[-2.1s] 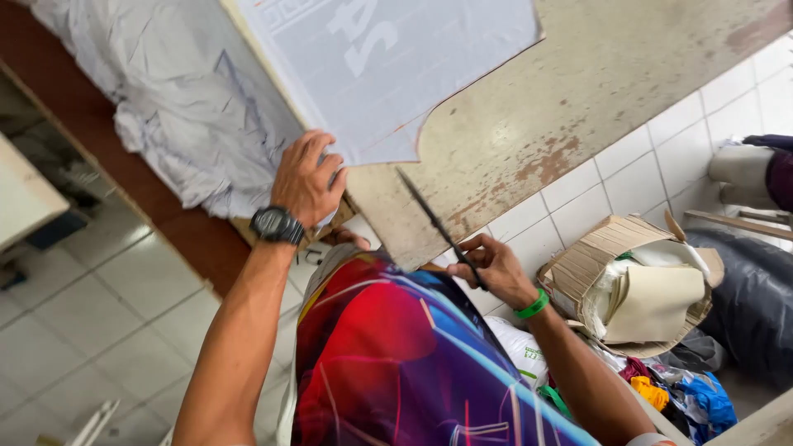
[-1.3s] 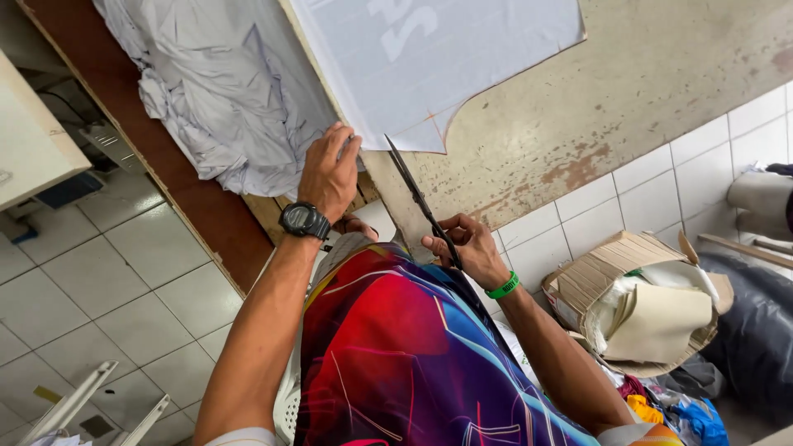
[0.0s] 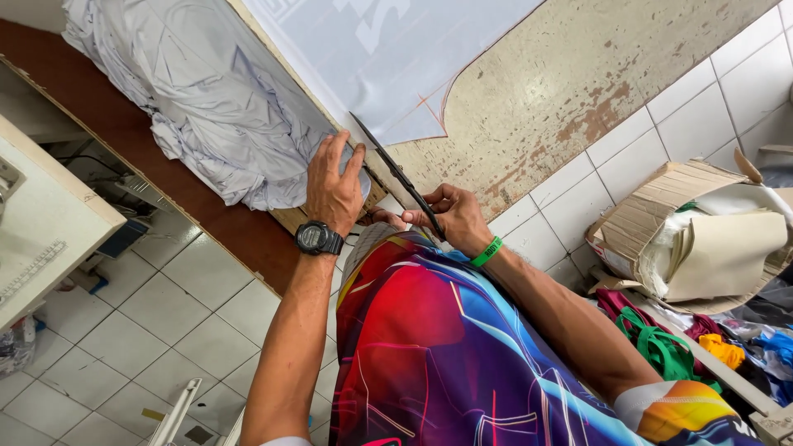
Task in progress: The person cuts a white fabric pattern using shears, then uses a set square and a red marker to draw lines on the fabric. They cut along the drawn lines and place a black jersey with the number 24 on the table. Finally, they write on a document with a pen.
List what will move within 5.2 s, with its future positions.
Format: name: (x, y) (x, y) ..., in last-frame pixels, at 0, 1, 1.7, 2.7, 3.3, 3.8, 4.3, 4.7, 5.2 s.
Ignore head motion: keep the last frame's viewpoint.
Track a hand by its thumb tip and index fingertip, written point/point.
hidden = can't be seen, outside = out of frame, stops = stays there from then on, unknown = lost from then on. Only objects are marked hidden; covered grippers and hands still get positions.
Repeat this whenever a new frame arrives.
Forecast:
black-handled tailor's shears: (399, 176) (355, 127) (320, 82) (283, 31) outside outside outside stops
white fabric pattern panel: (384, 56) (379, 38) (382, 13) outside outside outside outside outside outside
left hand: (348, 166)/(362, 145) (357, 172)/(363, 151) (366, 164)/(363, 144) (364, 183)/(367, 149) (360, 165)/(367, 150) (362, 170)/(372, 156) outside outside outside
right hand: (409, 215)/(426, 204) (360, 164)/(382, 160) (323, 117)/(353, 119) (286, 65)/(321, 75) (256, 32)/(297, 42) outside/(254, 16) outside outside outside

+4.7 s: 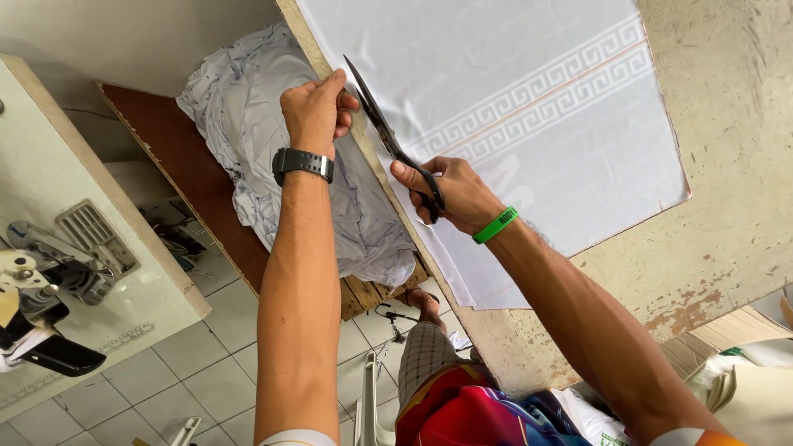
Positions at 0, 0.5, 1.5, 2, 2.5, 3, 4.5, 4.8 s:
black-handled tailor's shears: (389, 139) (382, 127) (352, 78) (339, 64) (333, 50) (318, 22) outside outside
white fabric pattern panel: (514, 124) (513, 115) (503, 98) (501, 109) (505, 105) (515, 105) (535, 93) (533, 80)
thin white fabric strip: hidden hidden (411, 205) (404, 194) (397, 186) (379, 147) (364, 114) (364, 114)
left hand: (344, 74)/(343, 89) (346, 79)/(347, 88) (344, 90)/(346, 92) (341, 93)/(346, 95) (345, 90)/(347, 98) (343, 106)/(345, 106) (348, 104)/(350, 114) (351, 111)/(353, 120)
right hand: (394, 168)/(412, 181) (375, 168)/(405, 168) (355, 119)/(372, 117) (350, 111)/(358, 107) (338, 89)/(353, 94) (297, 32)/(345, 69) outside outside

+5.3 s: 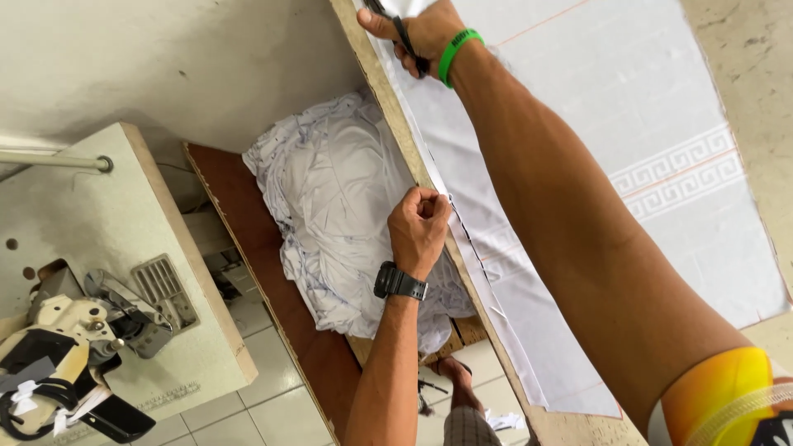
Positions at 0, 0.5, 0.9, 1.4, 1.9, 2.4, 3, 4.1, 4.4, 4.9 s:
black-handled tailor's shears: (403, 33) (397, 18) (485, 29) outside outside outside stops
white fabric pattern panel: (619, 167) (614, 160) (549, 195) (549, 195) (558, 214) (554, 208) (675, 296) (670, 277) (687, 278) (684, 265)
thin white fabric strip: (444, 192) (442, 199) (366, 243) (348, 385) (383, 368) stops
left hand: (442, 200)/(442, 207) (443, 205)/(443, 214) (382, 303)/(384, 302) outside/(345, 443) (589, 421)/(591, 405) (575, 400)/(576, 395) outside (600, 310)/(595, 306) (619, 311)/(621, 306) (627, 276)/(627, 261)
right hand: (354, 15)/(403, 35) outside/(395, 20) (476, 24)/(496, 74) outside outside (783, 302)/(777, 297) outside outside outside outside

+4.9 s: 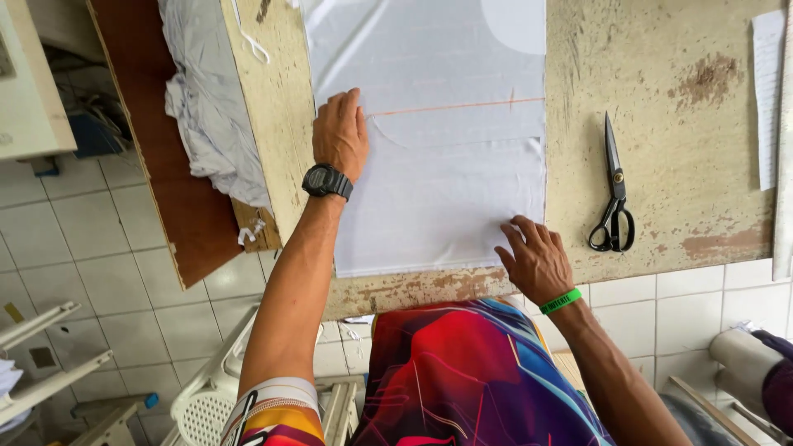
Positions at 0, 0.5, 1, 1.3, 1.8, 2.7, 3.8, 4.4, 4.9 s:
small red marker chalk: hidden hidden hidden hidden outside outside (767, 4) (309, 86) (312, 87)
left hand: (358, 108)/(358, 93) (299, 30)/(321, 9) (342, 150)/(365, 133) (385, 233)/(387, 211) (428, 287)/(397, 247) (510, 282)/(479, 245) (396, 202)/(362, 181) (388, 74)/(346, 67) (384, 72)/(346, 67)
right hand: (500, 249)/(504, 226) (497, 252)/(502, 227) (497, 249)/(504, 223) (532, 264)/(533, 259) (537, 276)/(531, 267) outside (759, 30)/(767, 6) (321, 78)/(298, 78) (321, 77)/(300, 81)

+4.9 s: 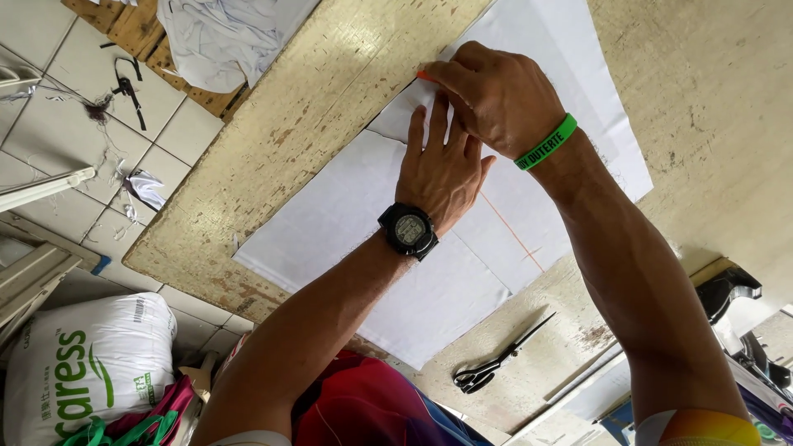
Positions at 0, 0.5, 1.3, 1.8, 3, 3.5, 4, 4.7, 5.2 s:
metal L-shaped set square: (572, 399) (572, 399) (572, 399) (642, 373) (336, 79) (324, 216) (337, 166) (326, 164) (328, 159)
left hand: (491, 155)/(476, 114) (494, 156)/(473, 109) (545, 337)/(560, 321) (436, 382)/(438, 361) outside/(14, 307) (120, 195)/(51, 202) (163, 118)/(95, 116) (180, 120)/(101, 110) (183, 111)/(106, 102)

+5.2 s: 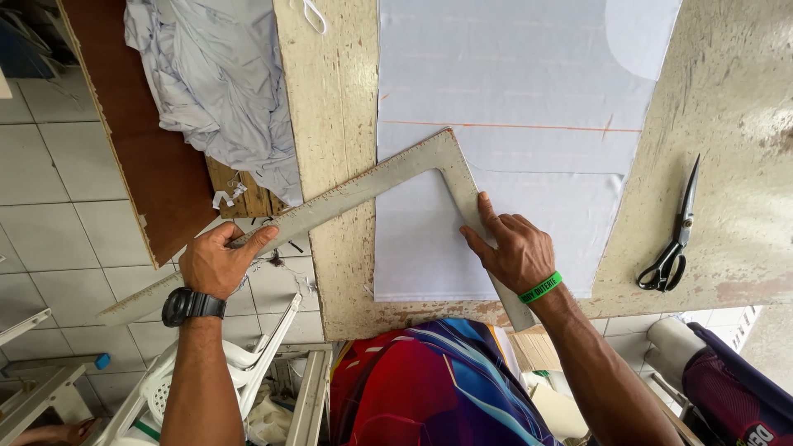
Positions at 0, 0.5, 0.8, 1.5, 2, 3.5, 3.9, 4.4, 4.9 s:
metal L-shaped set square: (359, 190) (360, 189) (365, 182) (358, 187) (359, 158) (367, 114) (361, 126) (358, 122) (381, 107)
left hand: (273, 230)/(242, 255) (271, 227)/(238, 250) (271, 227)/(239, 251) (275, 231)/(243, 254) (265, 191)/(227, 210) (274, 193)/(263, 124) (267, 208)/(260, 171) (264, 207)/(256, 171) (362, 165)/(361, 117)
right hand: (469, 230)/(479, 193) (469, 231)/(479, 195) (472, 228)/(481, 193) (472, 227)/(481, 190) (477, 218)/(492, 180) (470, 185)/(486, 152) (484, 175)/(498, 139) (480, 173)/(492, 140) (481, 168)/(494, 138)

